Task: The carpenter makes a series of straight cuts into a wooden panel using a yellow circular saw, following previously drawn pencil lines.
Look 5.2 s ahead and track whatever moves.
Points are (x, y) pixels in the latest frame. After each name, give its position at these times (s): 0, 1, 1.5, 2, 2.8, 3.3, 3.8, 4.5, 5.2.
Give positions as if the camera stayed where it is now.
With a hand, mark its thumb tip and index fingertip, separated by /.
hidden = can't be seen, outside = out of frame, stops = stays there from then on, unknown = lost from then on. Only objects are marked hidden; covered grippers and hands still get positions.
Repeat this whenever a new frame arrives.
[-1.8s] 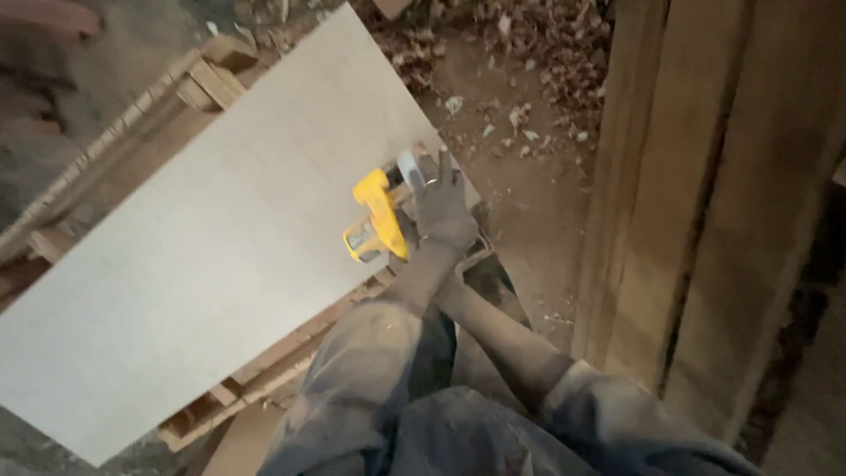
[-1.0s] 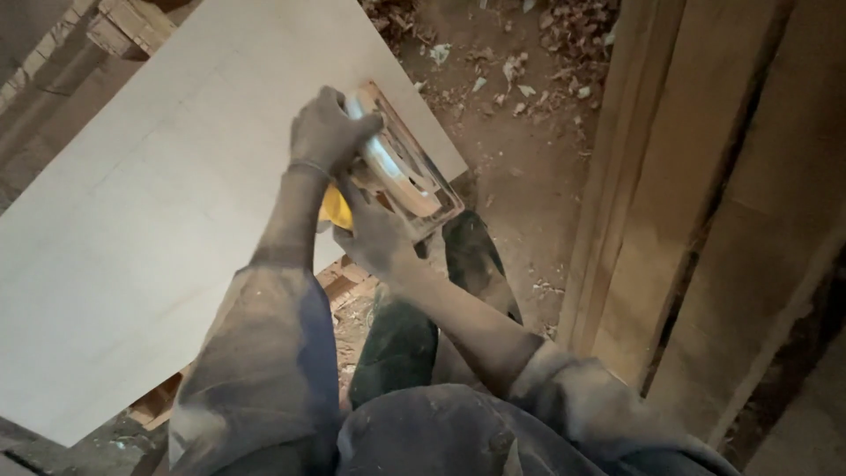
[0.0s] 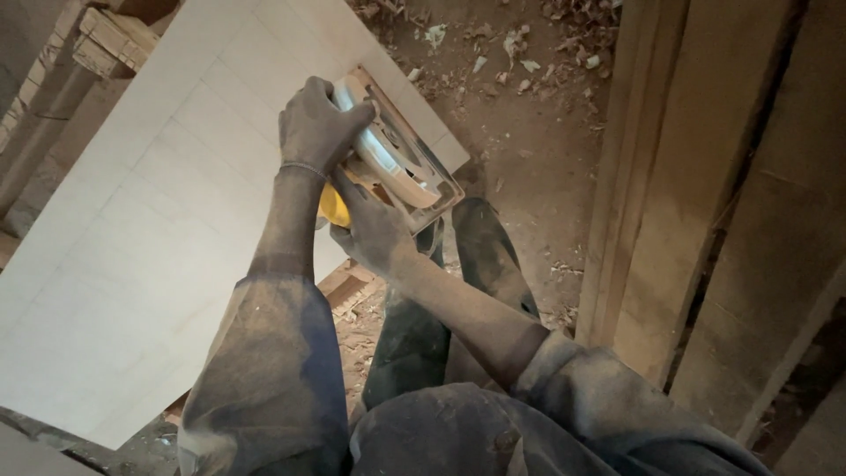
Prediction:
yellow circular saw: (371, 164) (373, 161) (373, 158) (377, 158) (379, 154) (377, 150) (354, 136) (325, 109) (300, 83)
left hand: (369, 105)/(337, 104) (372, 105)/(339, 105) (375, 105)/(338, 101) (380, 108)/(344, 98) (383, 108)/(343, 95) (365, 101)/(342, 106) (299, 217)/(242, 160) stops
right hand: (332, 226)/(331, 165) (335, 227)/(333, 166) (341, 227)/(339, 171) (351, 229)/(348, 179) (346, 226)/(350, 190) (357, 225)/(351, 179) (348, 218)/(336, 169) (324, 186)/(311, 137) (301, 170)/(285, 108)

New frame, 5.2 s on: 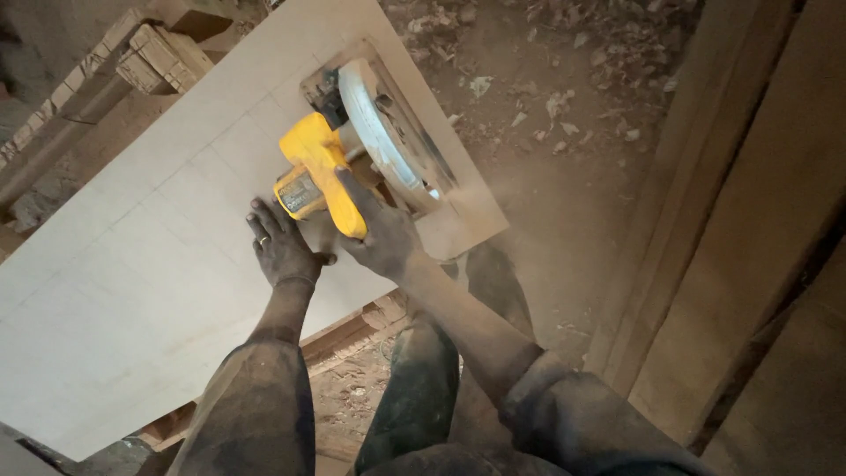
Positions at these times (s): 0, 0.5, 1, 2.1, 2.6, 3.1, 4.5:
yellow circular saw: (360, 144) (347, 121) (332, 105) (336, 108) (390, 210) (399, 258) (393, 252)
left hand: (330, 263)/(274, 201) (331, 264)/(278, 202) (330, 262)/(276, 197) (340, 38)/(293, 21) (397, 138)/(363, 147) (414, 203)/(380, 196) (410, 195)/(373, 190)
right hand: (343, 230)/(341, 171) (320, 213)/(318, 147) (298, 191)/(296, 126) (304, 178)/(299, 116) (351, 278)/(344, 214) (352, 327)/(355, 264) (352, 319)/(355, 264)

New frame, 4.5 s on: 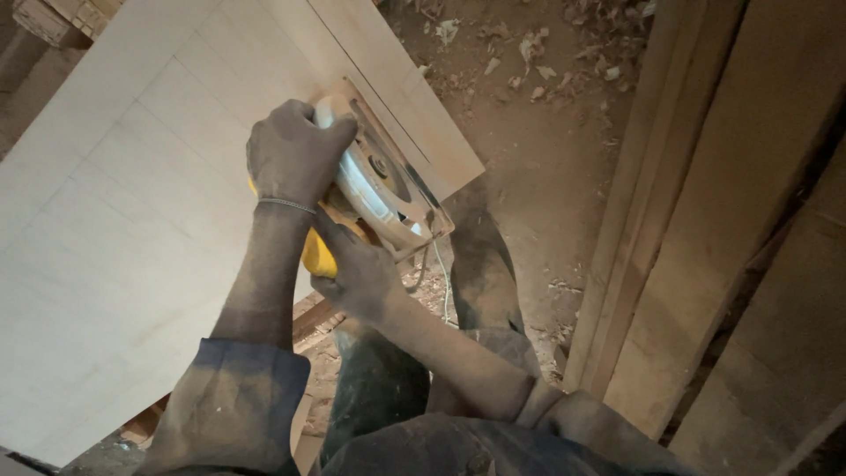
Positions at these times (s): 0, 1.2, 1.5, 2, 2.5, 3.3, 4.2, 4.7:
yellow circular saw: (352, 196) (356, 186) (356, 183) (333, 165) (316, 147) (269, 95) (227, 57) (239, 54)
left hand: (363, 126)/(322, 127) (361, 124)/(330, 125) (360, 122)/(325, 115) (233, 167)/(188, 130) (249, 212)/(203, 151) (239, 215)/(190, 165) (91, 109)/(121, 131) outside
right hand: (312, 275)/(310, 214) (314, 265)/(325, 235) (317, 261)/(323, 227) (324, 257)/(310, 196) (304, 243)/(288, 177) (257, 202)/(240, 131) (223, 157)/(197, 69) (214, 148)/(190, 62)

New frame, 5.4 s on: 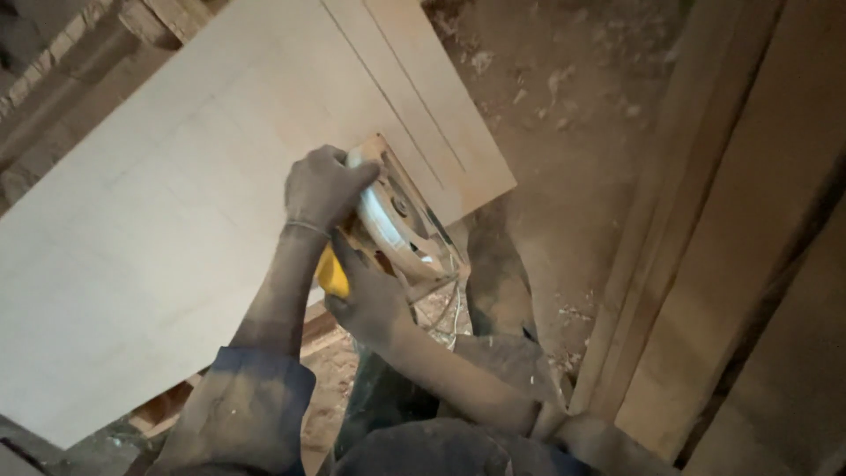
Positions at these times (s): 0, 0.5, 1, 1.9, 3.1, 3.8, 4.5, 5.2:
yellow circular saw: (375, 231) (347, 231) (349, 230) (350, 221) (346, 201) (319, 175) (293, 142) (255, 104)
left hand: (385, 167)/(352, 167) (352, 174)/(329, 174) (356, 176)/(328, 167) (348, 168)/(328, 145) (352, 154)/(322, 149) (296, 239)/(226, 203) (294, 246)/(257, 215) (312, 261)/(254, 221)
right hand: (326, 298)/(332, 234) (303, 297)/(306, 236) (303, 294)/(303, 238) (318, 295)/(315, 238) (308, 278)/(312, 244) (302, 258)/(294, 207) (273, 231)/(266, 175) (227, 188)/(223, 128)

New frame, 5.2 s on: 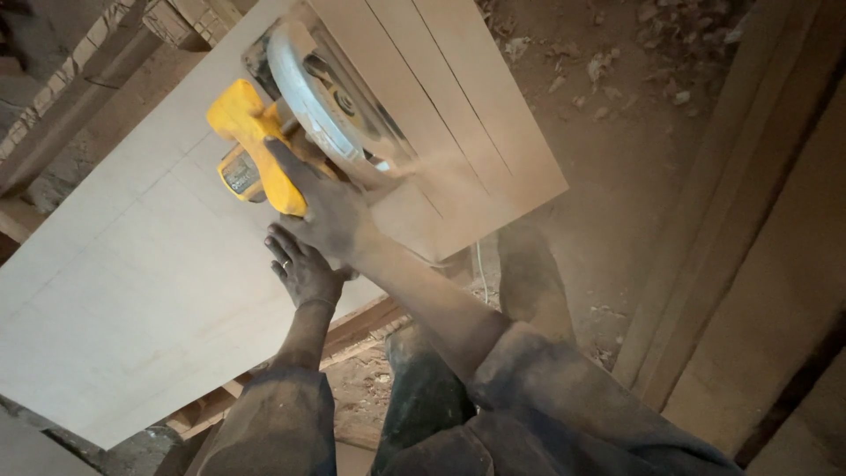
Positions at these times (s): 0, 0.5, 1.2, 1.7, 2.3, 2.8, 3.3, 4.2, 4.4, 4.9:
yellow circular saw: (299, 119) (285, 108) (294, 122) (344, 177) (373, 268) (371, 265) (371, 265) (368, 251) (370, 248) (372, 244)
left hand: (351, 274)/(291, 234) (350, 279)/(290, 230) (262, 44)/(218, 27) (346, 103)/(309, 111) (375, 207)/(343, 199) (379, 203)/(347, 197) (381, 202)/(347, 194) (375, 202)/(345, 194) (379, 200)/(349, 195) (383, 203)/(351, 194)
right hand: (271, 210)/(267, 147) (264, 194)/(258, 132) (274, 187)/(261, 121) (318, 244)/(312, 183) (322, 334)/(324, 273) (323, 332)/(327, 271) (322, 334)/(325, 275) (329, 326)/(330, 273) (332, 322)/(334, 276) (337, 311)/(338, 273)

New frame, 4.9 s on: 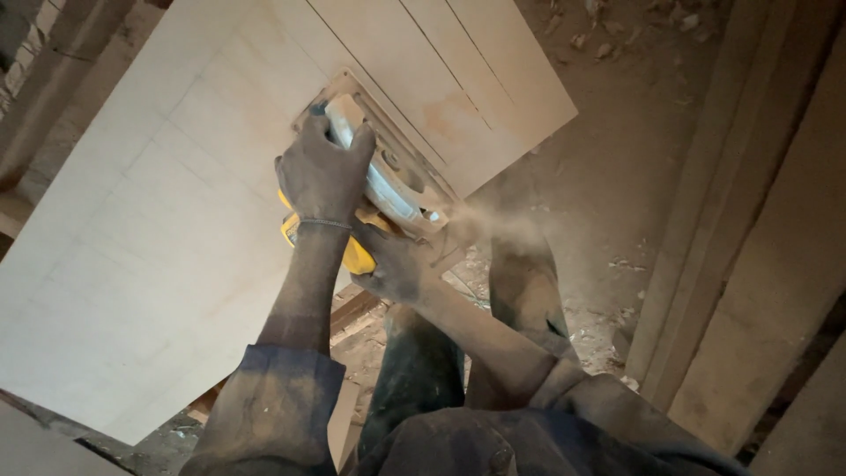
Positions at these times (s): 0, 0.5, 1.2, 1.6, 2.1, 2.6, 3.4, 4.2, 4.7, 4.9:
yellow circular saw: (368, 185) (352, 166) (308, 127) (284, 105) (252, 73) (246, 66) (335, 241) (308, 237) stops
left hand: (374, 130)/(339, 130) (350, 109)/(318, 112) (294, 57)/(276, 87) (261, 30)/(230, 62) outside/(191, 22) outside/(186, 12) (323, 161)/(298, 176) (292, 163)/(275, 189) stops
right hand: (339, 264)/(336, 223) (327, 263)/(327, 217) (290, 221)/(277, 166) (266, 200)/(254, 154) (237, 169)/(221, 127) (226, 162)/(207, 106) (286, 317)/(279, 250) (271, 311)/(262, 247) stops

